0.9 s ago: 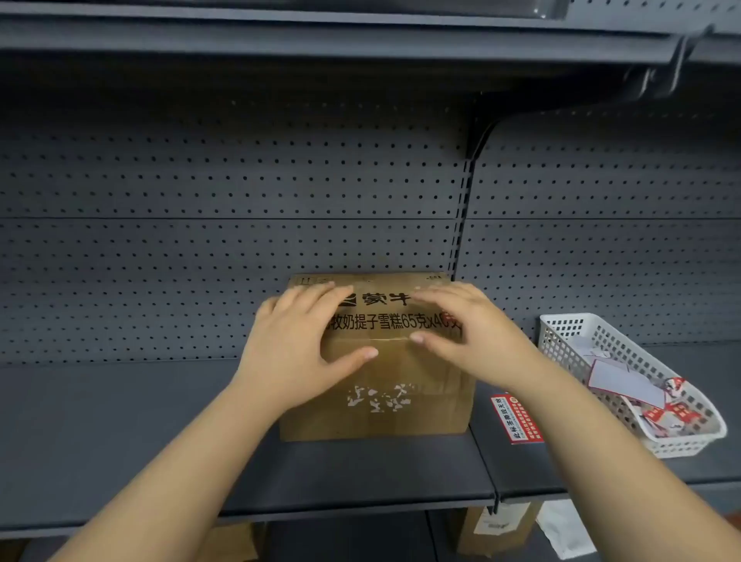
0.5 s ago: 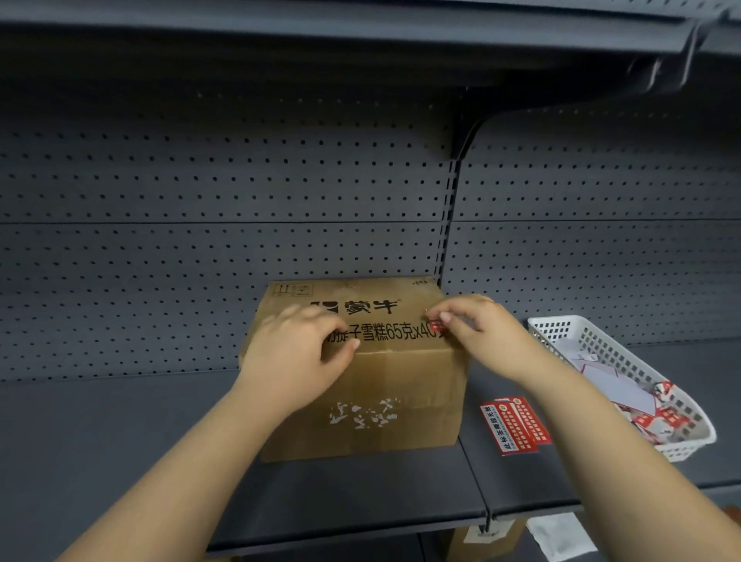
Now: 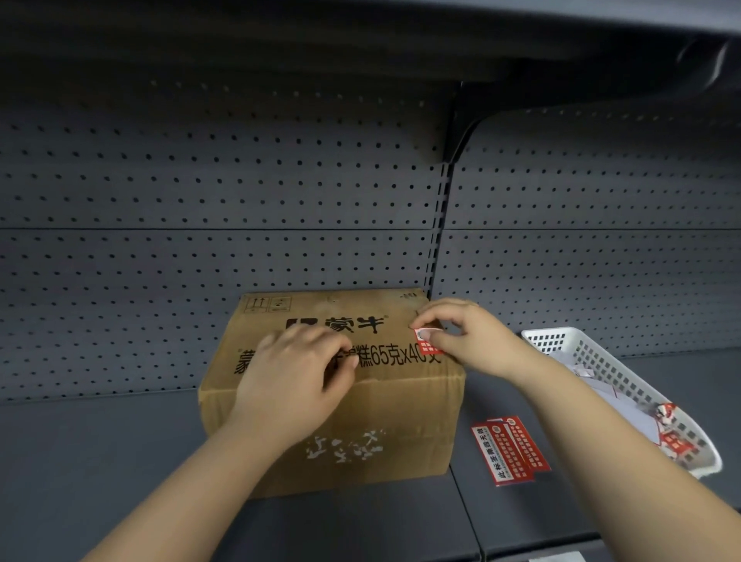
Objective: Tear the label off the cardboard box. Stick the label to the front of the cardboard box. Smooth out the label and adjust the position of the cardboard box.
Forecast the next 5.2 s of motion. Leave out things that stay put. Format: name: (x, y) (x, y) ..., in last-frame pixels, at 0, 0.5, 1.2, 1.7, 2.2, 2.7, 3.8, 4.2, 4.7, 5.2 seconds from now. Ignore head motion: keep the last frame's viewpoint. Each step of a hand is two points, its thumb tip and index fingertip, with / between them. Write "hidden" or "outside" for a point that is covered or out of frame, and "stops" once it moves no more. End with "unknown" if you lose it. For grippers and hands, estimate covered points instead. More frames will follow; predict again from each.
red and white label sticker: (427, 341) (446, 337) (485, 351) (423, 472) (354, 507) (342, 466) (338, 455) (346, 453) (347, 449) (346, 447)
left hand: (355, 356)/(348, 350) (383, 377)/(354, 354) (384, 377)/(356, 350) (402, 454)/(394, 445) (331, 474)/(326, 505) (316, 448)/(313, 466) (339, 497)/(345, 437) (330, 526)/(328, 448) (336, 537)/(330, 457) (332, 556)/(332, 473)
right hand: (420, 334)/(410, 330) (445, 307)/(439, 314) (487, 330)/(489, 329) (405, 439)/(407, 393) (375, 480)/(388, 494) (363, 443)/(379, 448) (365, 484)/(350, 437) (392, 490)/(375, 438) (376, 520)/(355, 459) (373, 520)/(356, 457)

